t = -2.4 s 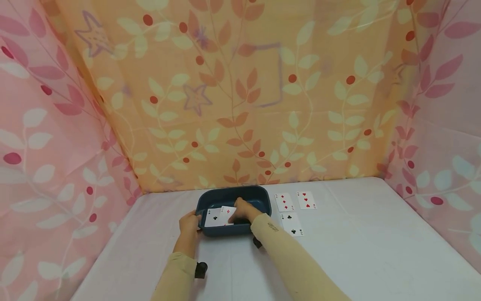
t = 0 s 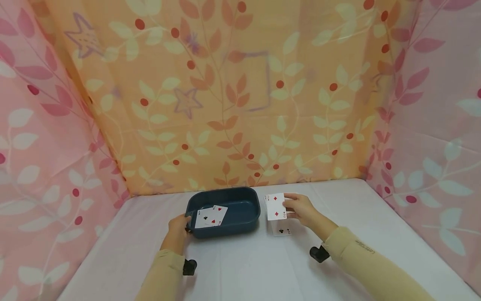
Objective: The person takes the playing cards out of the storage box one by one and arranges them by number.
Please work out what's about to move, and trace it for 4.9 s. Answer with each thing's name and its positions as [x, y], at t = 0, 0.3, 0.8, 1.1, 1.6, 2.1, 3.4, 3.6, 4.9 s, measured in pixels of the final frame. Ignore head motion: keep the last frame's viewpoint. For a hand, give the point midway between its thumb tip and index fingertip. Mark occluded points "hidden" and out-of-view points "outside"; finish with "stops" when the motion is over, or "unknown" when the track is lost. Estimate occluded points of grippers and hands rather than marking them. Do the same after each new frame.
two of diamonds playing card: [276, 207] [286, 207] [299, 215] [302, 219] [302, 222] [301, 220] hidden hidden [301, 223]
right hand: [282, 200] [293, 202] [305, 210] [308, 214] [308, 216] [308, 217] [275, 199] [261, 198] [219, 215]

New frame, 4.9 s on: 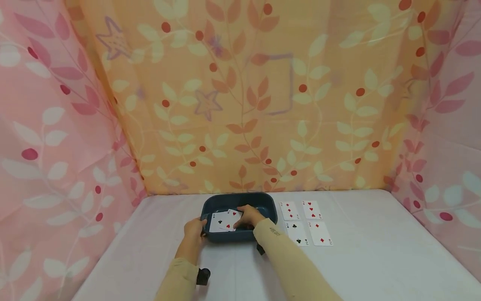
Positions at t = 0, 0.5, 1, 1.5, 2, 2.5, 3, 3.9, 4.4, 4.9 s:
two of hearts playing card: [232, 220] [233, 220] [233, 221] [233, 222] [232, 223] [231, 221] [228, 220] [219, 221] [218, 219] [217, 215]
right hand: [233, 219] [235, 222] [236, 222] [236, 223] [236, 222] [234, 223] [230, 224] [222, 223] [219, 218] [218, 212]

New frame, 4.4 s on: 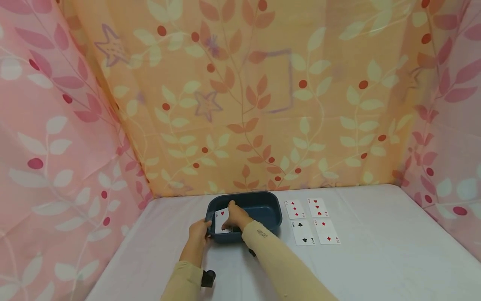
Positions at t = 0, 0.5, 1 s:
two of hearts playing card: [222, 220] [221, 216] [235, 210]
right hand: [224, 219] [223, 212] [237, 206]

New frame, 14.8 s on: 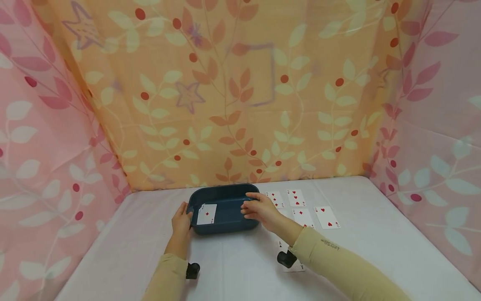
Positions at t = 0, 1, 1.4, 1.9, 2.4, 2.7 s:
right hand: [244, 199] [213, 208] [210, 216] [205, 213] [207, 198] unknown

